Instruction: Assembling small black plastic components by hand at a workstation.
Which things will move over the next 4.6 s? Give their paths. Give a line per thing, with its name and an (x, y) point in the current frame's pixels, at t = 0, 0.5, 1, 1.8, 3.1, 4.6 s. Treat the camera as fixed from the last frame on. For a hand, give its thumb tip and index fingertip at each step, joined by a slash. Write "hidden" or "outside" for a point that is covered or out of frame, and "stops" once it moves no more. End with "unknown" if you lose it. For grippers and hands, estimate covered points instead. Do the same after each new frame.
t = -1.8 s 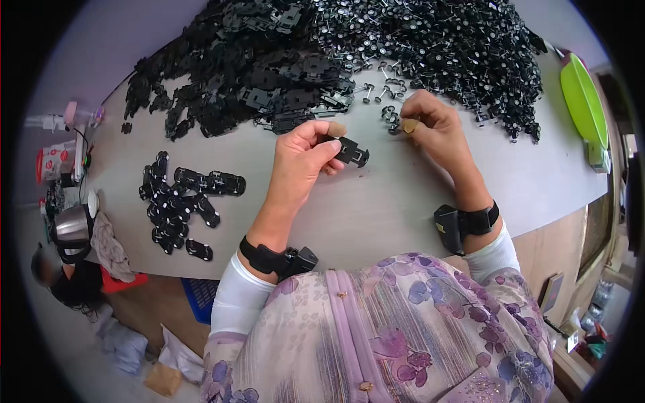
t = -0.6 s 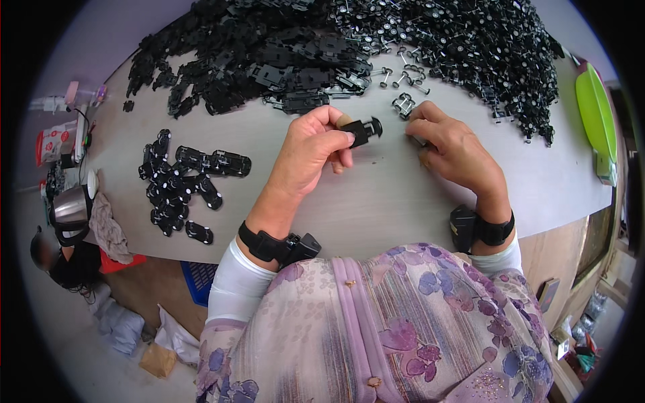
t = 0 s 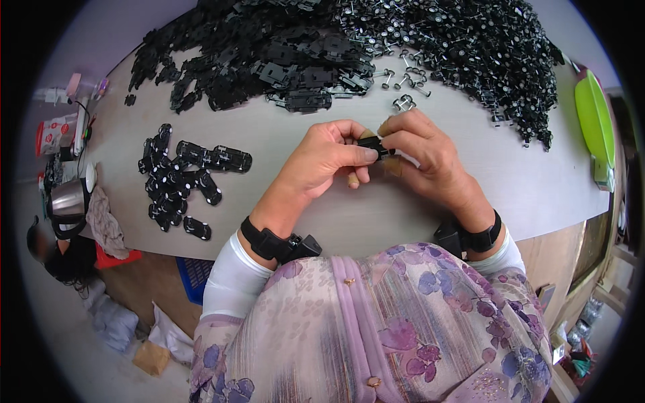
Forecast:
black toy car chassis: (373, 147) (369, 152) (369, 146) (370, 144) (369, 149) (345, 157)
metal axle with black wheels: hidden hidden (446, 88) (440, 131) (377, 147) hidden
left hand: (373, 149)/(373, 143) (366, 136)/(371, 142) (365, 137)/(369, 138) (363, 133)/(370, 131) (365, 124)/(373, 144) (357, 161)/(332, 163)
right hand: (393, 160)/(390, 150) (379, 167)/(390, 167) (457, 103)/(452, 89) (457, 126)/(460, 115) (391, 156)/(385, 148) (372, 171)/(354, 156)

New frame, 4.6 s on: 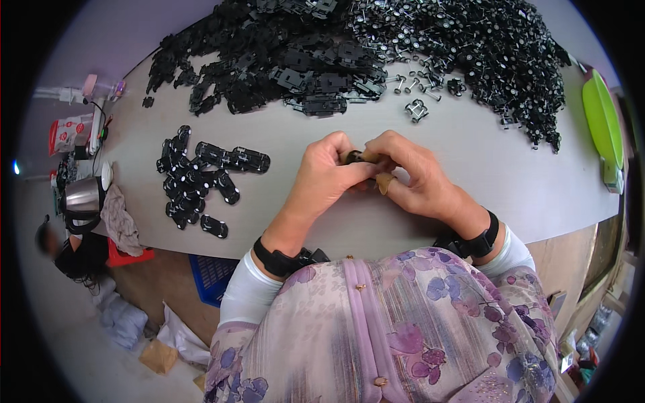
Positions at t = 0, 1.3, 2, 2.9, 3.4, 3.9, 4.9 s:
black toy car chassis: (361, 159) (245, 148) stops
black toy car chassis: hidden (352, 117) (380, 151) (383, 160) (382, 160) (381, 159) (396, 153)
metal axle with black wheels: hidden (423, 113) (396, 148) (395, 161) (394, 161) (393, 161) hidden
tangled clump of wheel axles: (456, 87) (456, 87) (456, 87) (456, 102) (458, 122) (451, 117) (420, 148)
left hand: (372, 163)/(348, 165) (350, 130)/(342, 124) (378, 141)/(382, 146) (384, 152)/(387, 153) (382, 150)/(385, 149) (381, 150)/(385, 151) (412, 154)/(409, 148)
right hand: (387, 174)/(369, 158) (426, 122)/(424, 102) (404, 159)/(408, 158) (458, 103)/(457, 94) (468, 116)/(470, 109) (461, 113)/(466, 107) (438, 158)/(431, 148)

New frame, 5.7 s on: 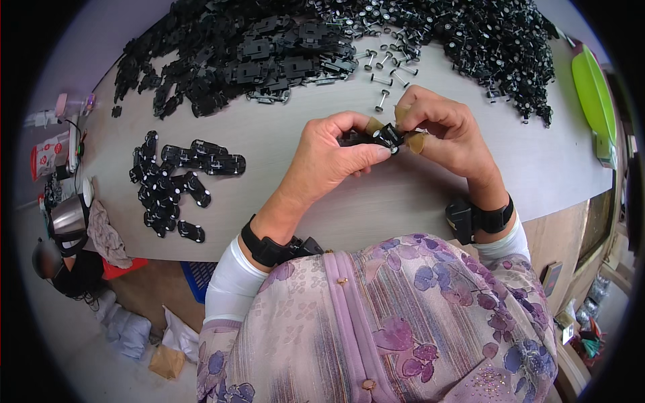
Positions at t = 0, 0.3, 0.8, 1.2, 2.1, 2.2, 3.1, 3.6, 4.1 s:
black toy car chassis: (359, 140) (355, 140) (369, 164) (362, 159) (354, 134) (357, 136) (360, 136) (365, 149) (216, 170)
metal axle with black wheels: hidden hidden hidden (375, 159) (370, 132) (374, 133) hidden hidden hidden
tangled clump of wheel axles: (389, 137) (384, 139) (386, 144) (428, 114) (415, 128) (418, 133) hidden hidden hidden
left hand: (387, 149)/(381, 137) (382, 151)/(376, 135) (377, 149)/(375, 147) (364, 130)/(373, 143) (351, 141)/(356, 118) (354, 140)/(359, 120) (351, 123)/(358, 139) (359, 147)/(352, 157) (221, 171)/(204, 183)
right hand: (410, 146)/(408, 136) (404, 146)/(404, 136) (402, 147)/(403, 140) (433, 119)/(431, 108) (428, 128)/(422, 112) (426, 137)/(422, 122) (388, 142)/(379, 137) (377, 157)/(369, 152) (392, 111)/(386, 100)

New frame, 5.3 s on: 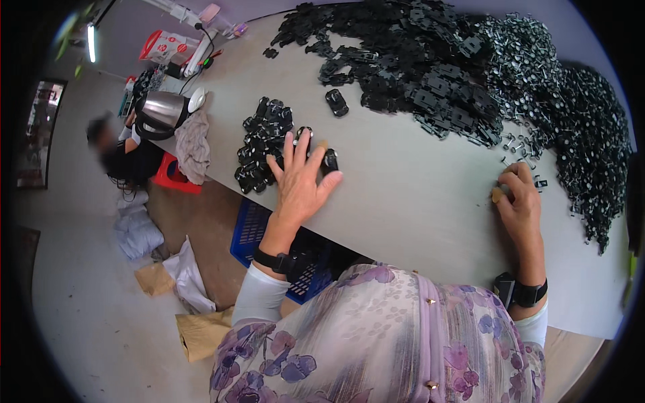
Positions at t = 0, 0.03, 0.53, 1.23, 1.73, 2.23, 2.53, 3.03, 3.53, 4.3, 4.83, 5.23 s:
black toy car chassis: hidden hidden hidden hidden hidden hidden hidden hidden hidden (477, 173) (485, 190) (484, 197)
pile of wheeled toy car chassis: (276, 147) (273, 147) (255, 163) (268, 158) (277, 182) (274, 141) (269, 169) hidden hidden hidden hidden hidden
left hand: (333, 174)/(321, 147) (324, 171)/(312, 146) (285, 164)/(274, 157) (278, 135)/(266, 115) (251, 207)/(241, 199) (288, 146)/(267, 124) (268, 163)/(260, 151) (251, 193)/(248, 190) (429, 132)/(432, 109) (476, 166)/(481, 166) (484, 194)/(488, 192) (480, 183)/(485, 192)
right hand: (500, 194)/(502, 184) (500, 193)/(502, 184) (500, 191)/(503, 183) (501, 191)/(504, 182) (503, 186)/(507, 178) (502, 186)/(505, 177) (502, 188)/(507, 178) (497, 189)/(500, 179) (494, 193)/(498, 182) (501, 193)/(504, 180) (491, 204)/(496, 191) (493, 216)/(499, 210)

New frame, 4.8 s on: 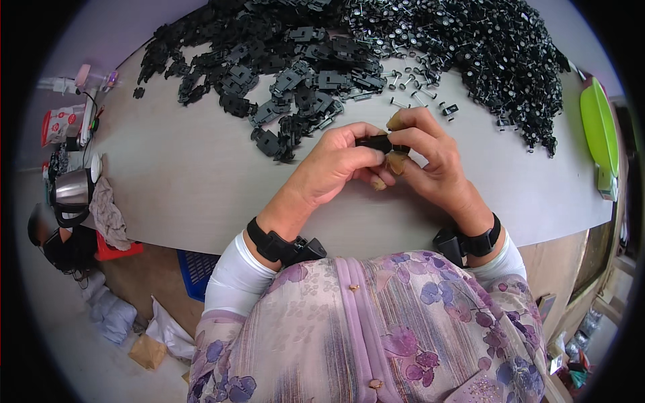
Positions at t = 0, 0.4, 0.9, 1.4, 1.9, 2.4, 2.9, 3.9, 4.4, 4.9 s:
black toy car chassis: (381, 144) (383, 152) (381, 152) (376, 149) (376, 150) (379, 147) (379, 151) (216, 174) (209, 164) (209, 164)
black toy car chassis: hidden hidden hidden hidden hidden hidden hidden hidden (278, 143) (351, 123)
metal axle with black wheels: (450, 109) (450, 109) (450, 109) (450, 109) (434, 147) (422, 139) (385, 149) hidden hidden hidden
left hand: (382, 148)/(388, 143) (373, 137)/(384, 145) (377, 140)/(384, 150) (374, 136)/(383, 138) (374, 133)/(384, 135) (364, 119)/(385, 132) (372, 134)/(382, 149) (220, 172)/(209, 172) (280, 155)/(276, 134) (347, 125)/(349, 104)
right hand: (395, 155)/(394, 140) (404, 167)/(406, 159) (399, 167)/(400, 162) (452, 124)/(448, 113) (439, 140)/(440, 144) (435, 147)/(429, 139) (398, 159)/(393, 152) (406, 119)/(400, 113) (405, 139)/(400, 129) (393, 147)/(392, 130)

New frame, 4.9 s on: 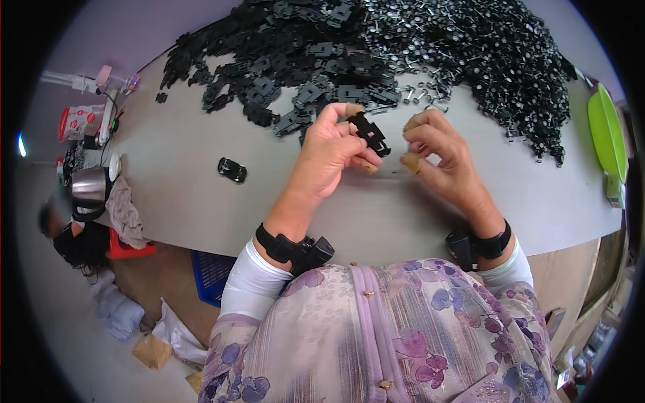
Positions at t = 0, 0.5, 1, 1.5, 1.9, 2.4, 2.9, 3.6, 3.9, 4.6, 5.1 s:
black toy car chassis: (369, 134) (383, 143) (386, 152) (383, 149) (384, 150) (384, 152) (386, 150) (388, 155) (373, 161) (227, 178) (227, 178)
metal axle with black wheels: hidden hidden hidden hidden (464, 120) (397, 151) (395, 150) (393, 153) hidden hidden hidden
left hand: (365, 136)/(367, 116) (381, 132)/(384, 131) (381, 138)/(391, 145) (379, 138)/(388, 139) (381, 136)/(390, 140) (369, 125)/(401, 141) (379, 128)/(394, 143) (386, 141)/(385, 156) (381, 164)/(365, 163) (305, 152)/(286, 147) (309, 141)/(302, 116)
right hand: (408, 158)/(407, 141) (405, 160)/(405, 151) (408, 167)/(411, 164) (454, 105)/(448, 89) (471, 126)/(464, 112) (406, 158)/(408, 154) (411, 160)/(408, 157) (409, 165)/(410, 164) (397, 175)/(389, 160) (434, 127)/(430, 120) (431, 149)/(425, 140)

